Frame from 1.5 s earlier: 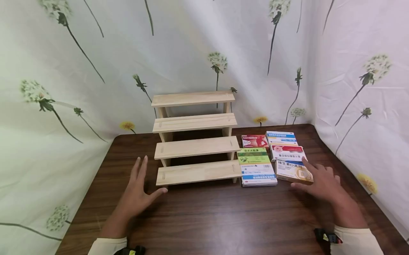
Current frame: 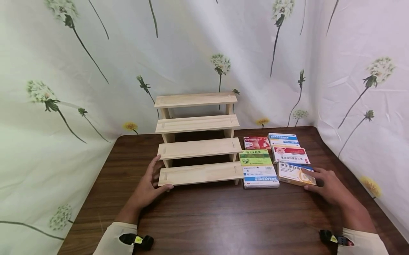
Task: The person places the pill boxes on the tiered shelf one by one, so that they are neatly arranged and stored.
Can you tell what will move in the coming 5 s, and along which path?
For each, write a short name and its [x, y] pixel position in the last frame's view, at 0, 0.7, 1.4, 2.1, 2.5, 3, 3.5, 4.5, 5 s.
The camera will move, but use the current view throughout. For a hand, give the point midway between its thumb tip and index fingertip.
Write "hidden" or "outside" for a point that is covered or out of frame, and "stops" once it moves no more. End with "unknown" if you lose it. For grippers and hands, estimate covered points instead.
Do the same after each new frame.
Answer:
white, orange and blue pill box: [297, 174] [297, 175] [298, 174] [300, 171] [298, 163] [290, 150] [280, 133] [254, 113] [236, 103]
right hand: [296, 178] [297, 179] [299, 179] [301, 175] [298, 168] [290, 154] [281, 137] [255, 116] [239, 105]

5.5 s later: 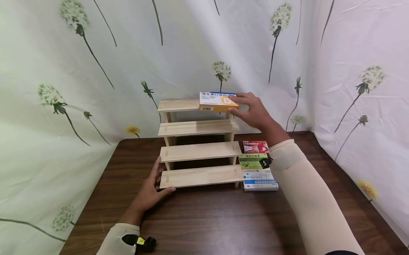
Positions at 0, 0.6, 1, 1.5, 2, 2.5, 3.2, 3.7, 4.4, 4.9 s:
white, orange and blue pill box: [219, 101] [198, 99] [187, 100] [183, 101] stops
right hand: [221, 103] [200, 101] [188, 100] [183, 100] [181, 101] [181, 101] [184, 100] [186, 100] [201, 102] [217, 109]

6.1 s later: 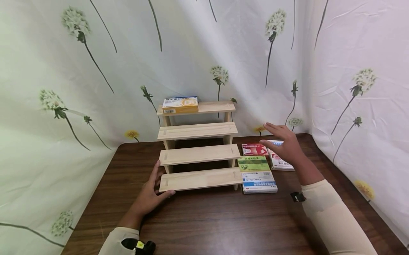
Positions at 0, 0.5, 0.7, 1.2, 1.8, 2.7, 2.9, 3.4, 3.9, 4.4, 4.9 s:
right hand: [254, 134] [267, 141] [271, 143] [277, 150] [280, 154] [285, 162] [284, 162] [285, 164] stops

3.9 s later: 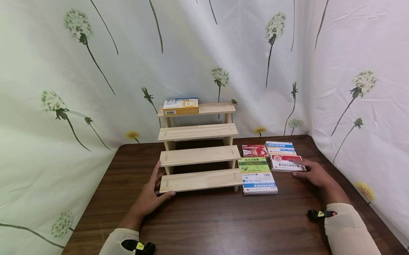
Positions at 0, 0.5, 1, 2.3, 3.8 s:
white pill box with red band: [288, 163] [288, 163] [289, 164] [290, 164] [293, 154]
right hand: [286, 166] [287, 167] [288, 167] [290, 165] [293, 155]

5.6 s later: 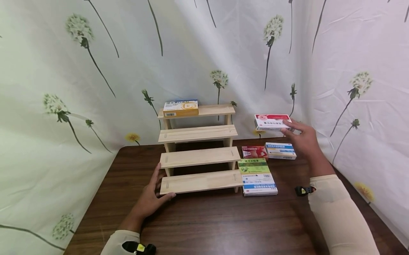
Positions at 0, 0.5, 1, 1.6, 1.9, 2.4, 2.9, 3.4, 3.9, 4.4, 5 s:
white pill box with red band: [273, 122] [266, 113] [258, 109] [242, 107] [236, 107] [226, 108] [220, 108] stops
right hand: [274, 124] [267, 116] [259, 112] [244, 110] [238, 109] [228, 109] [222, 109] [220, 109] [218, 109] [218, 108] [225, 109]

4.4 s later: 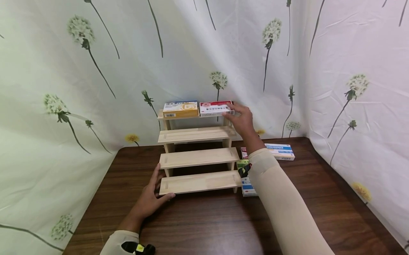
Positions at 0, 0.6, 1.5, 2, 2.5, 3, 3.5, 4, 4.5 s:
right hand: [217, 109] [224, 110] [246, 117] [255, 124] [265, 131] [273, 138] [275, 144] [275, 148] [277, 151]

